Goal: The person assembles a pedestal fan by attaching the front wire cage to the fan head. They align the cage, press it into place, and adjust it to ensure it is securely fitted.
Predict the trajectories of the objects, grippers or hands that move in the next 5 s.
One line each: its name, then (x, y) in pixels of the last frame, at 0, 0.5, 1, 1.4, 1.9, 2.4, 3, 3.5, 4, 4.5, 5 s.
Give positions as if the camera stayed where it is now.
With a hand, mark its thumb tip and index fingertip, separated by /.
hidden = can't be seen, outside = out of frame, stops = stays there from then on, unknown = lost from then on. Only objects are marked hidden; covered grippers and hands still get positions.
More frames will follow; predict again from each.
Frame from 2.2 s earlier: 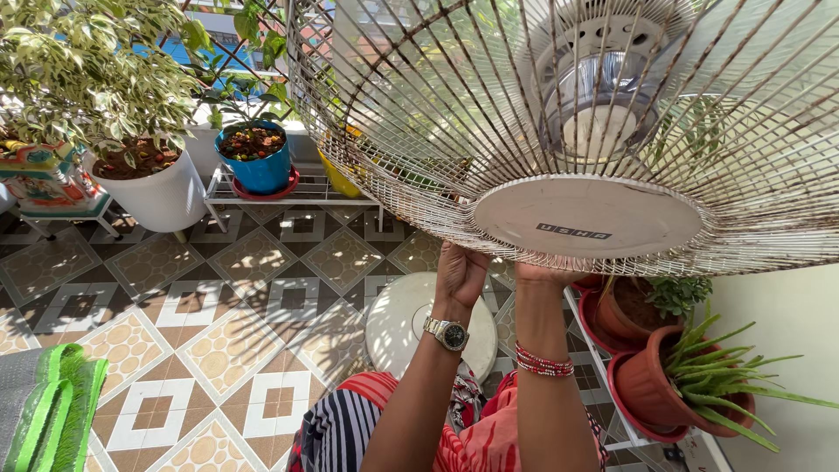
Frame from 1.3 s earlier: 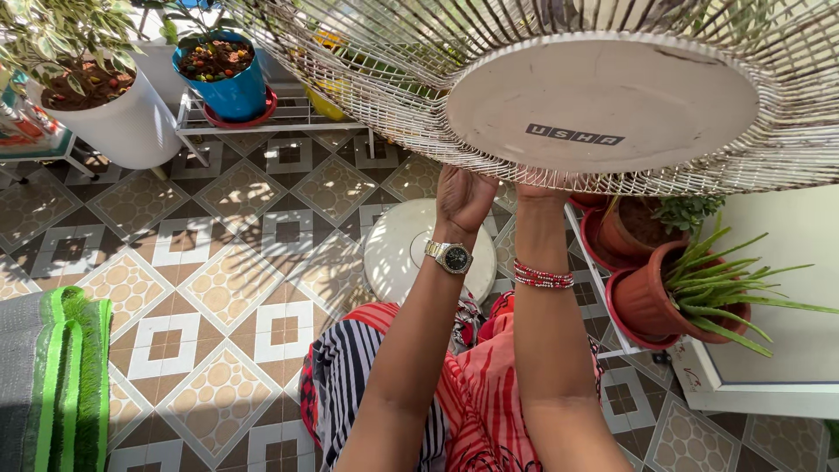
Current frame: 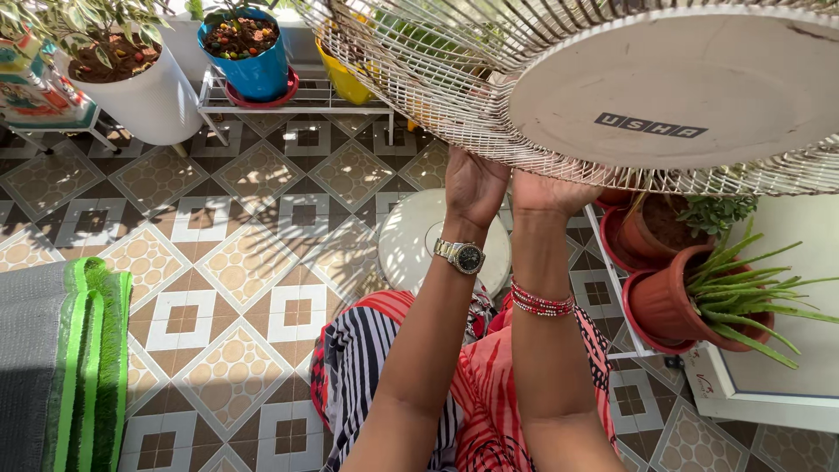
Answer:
front wire fan cage: (662, 79) (662, 86) (665, 84) (666, 77) (652, 53) (673, 40) (651, 48) (682, 51) (672, 38) (627, 21) outside
left hand: (464, 138)/(476, 119) (463, 132)/(471, 120) (468, 137)/(476, 126) (438, 127)/(432, 105) (389, 108)/(386, 81) (403, 122)/(407, 100) (409, 122)/(408, 98) (386, 144)/(388, 92) (465, 128)/(407, 73) (432, 95)/(389, 64) (445, 86)/(436, 53)
right hand: (632, 148)/(594, 96) (628, 140)/(596, 91) (629, 145)/(595, 98) (618, 147)/(600, 111) (645, 188)/(615, 152) (670, 165)/(621, 136) (557, 171)/(556, 159) (457, 176)/(480, 167) (459, 166)/(477, 166) (472, 169)/(487, 153) (568, 146)/(574, 113)

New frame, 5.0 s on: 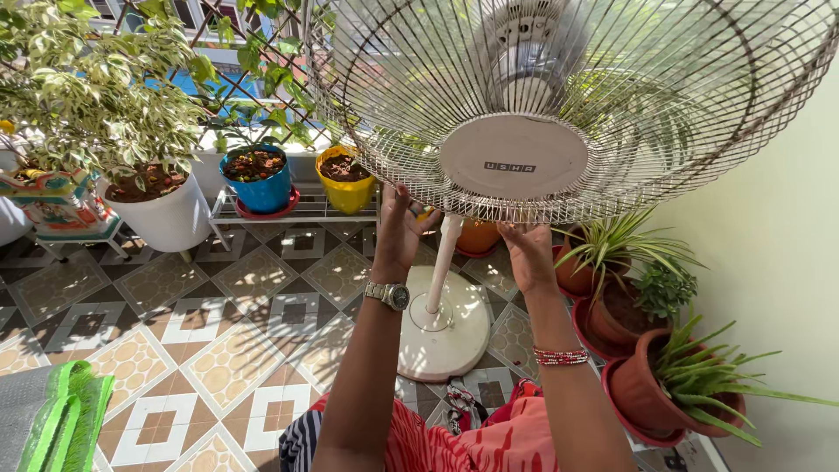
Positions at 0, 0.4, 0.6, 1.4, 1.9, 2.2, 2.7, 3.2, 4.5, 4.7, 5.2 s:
front wire fan cage: (522, 121) (523, 120) (524, 123) (541, 140) (536, 145) (527, 144) (527, 141) (517, 141) (525, 139) stops
left hand: (402, 187)/(401, 168) (428, 206)/(402, 186) (429, 207)/(405, 184) (422, 207)/(379, 184) (452, 223)/(457, 201) (445, 219)/(460, 198) stops
right hand: (504, 229)/(510, 206) (516, 233)/(534, 201) (513, 225)/(536, 199) (543, 236)/(538, 210) (561, 229)/(606, 203) (557, 227)/(600, 199) (573, 228)/(604, 198) (598, 221)/(594, 205) (580, 212)/(568, 189) (577, 216)/(560, 188) (583, 216)/(574, 190)

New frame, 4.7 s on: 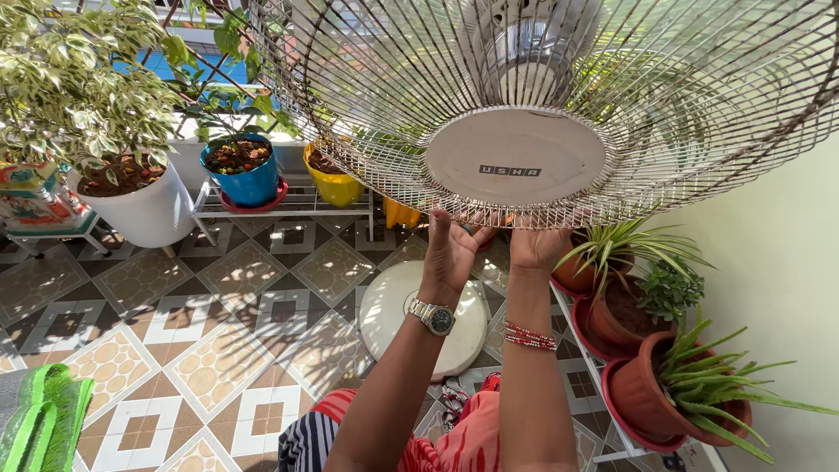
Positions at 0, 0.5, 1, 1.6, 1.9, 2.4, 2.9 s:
front wire fan cage: (522, 125) (529, 123) (523, 121) (518, 116) (520, 112) (526, 104) (531, 104)
left hand: (437, 214)/(451, 186) (443, 210)/(452, 187) (465, 221)/(458, 192) (461, 215)/(460, 197) (462, 214)/(454, 188) (422, 202)/(404, 185) (425, 197)/(365, 172)
right hand: (582, 210)/(563, 179) (589, 210)/(579, 182) (647, 212)/(636, 180) (664, 223)/(660, 214) (681, 220)/(676, 198) (608, 206)/(734, 189) (565, 222)/(750, 193)

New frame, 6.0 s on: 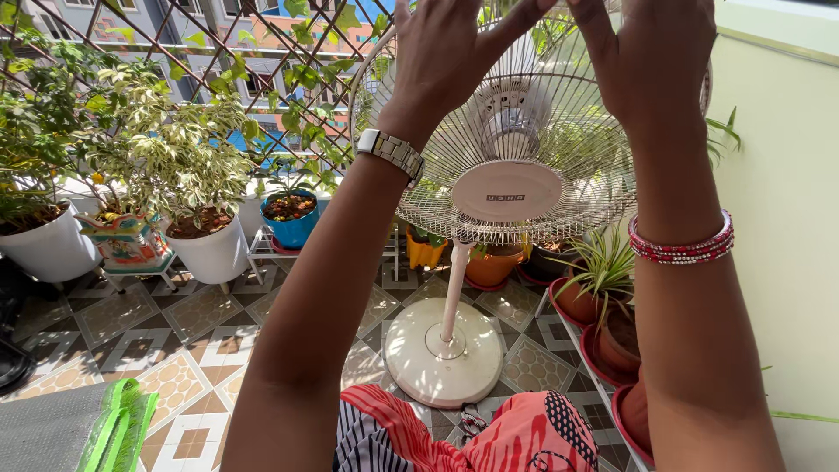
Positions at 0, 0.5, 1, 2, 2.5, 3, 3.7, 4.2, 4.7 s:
front wire fan cage: hidden (516, 147) (518, 144) (520, 141) (523, 142) (530, 159) (527, 163) stops

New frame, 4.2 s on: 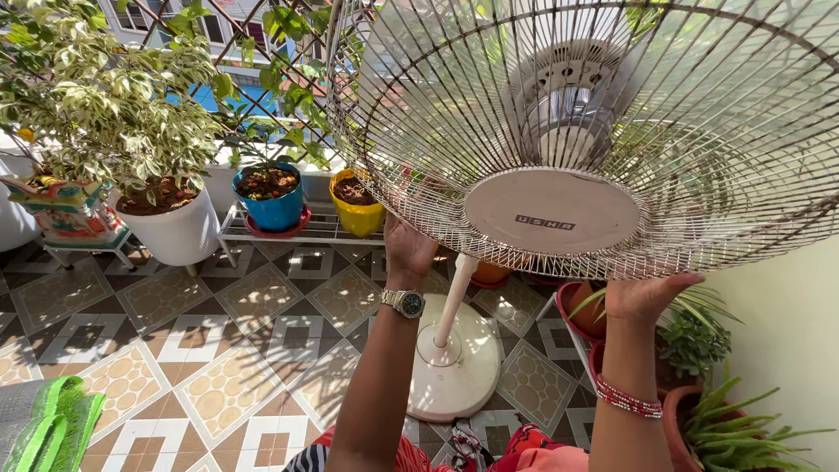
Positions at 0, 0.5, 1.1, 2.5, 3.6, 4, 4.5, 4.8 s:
front wire fan cage: (561, 160) (561, 165) (569, 162) (575, 172) (565, 168) stops
left hand: (389, 200)/(414, 181) (389, 201)/(411, 176) (391, 204)/(417, 179) (395, 223)/(413, 182) (417, 236)/(442, 202) (419, 233)/(436, 199) stops
right hand: (698, 280)/(679, 250) (688, 289)/(659, 225) (621, 278)/(602, 231) (583, 283)/(566, 226) (565, 276)/(546, 228) (565, 278)/(546, 229) (582, 278)/(563, 232) (584, 279)/(575, 234)

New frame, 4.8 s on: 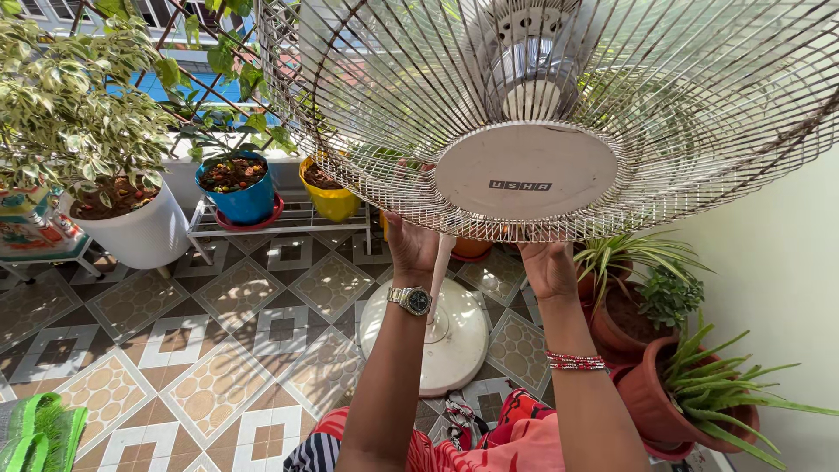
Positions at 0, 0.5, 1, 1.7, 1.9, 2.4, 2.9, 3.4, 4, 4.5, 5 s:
front wire fan cage: (531, 134) (530, 132) (522, 135) (521, 126) (519, 123) (521, 121) (525, 120) (519, 116) (506, 116) (508, 107) (520, 105)
left hand: (389, 215)/(402, 174) (387, 213)/(403, 172) (389, 216)/(415, 173) (385, 213)/(407, 174) (385, 210)/(408, 176) (389, 208)/(409, 176) (389, 210)/(414, 175) (392, 203)/(398, 185) (379, 198)/(378, 185) (378, 204)/(370, 188) (390, 208)/(374, 194)
right hand: (559, 246)/(548, 202) (567, 250)/(550, 205) (594, 239)/(618, 201) (594, 233)/(615, 232) (594, 231)/(614, 229) (594, 230)/(617, 208) (588, 228)/(610, 215) (586, 227)/(606, 211) (601, 219)/(665, 204) (604, 211)/(665, 197) (611, 212)/(672, 200)

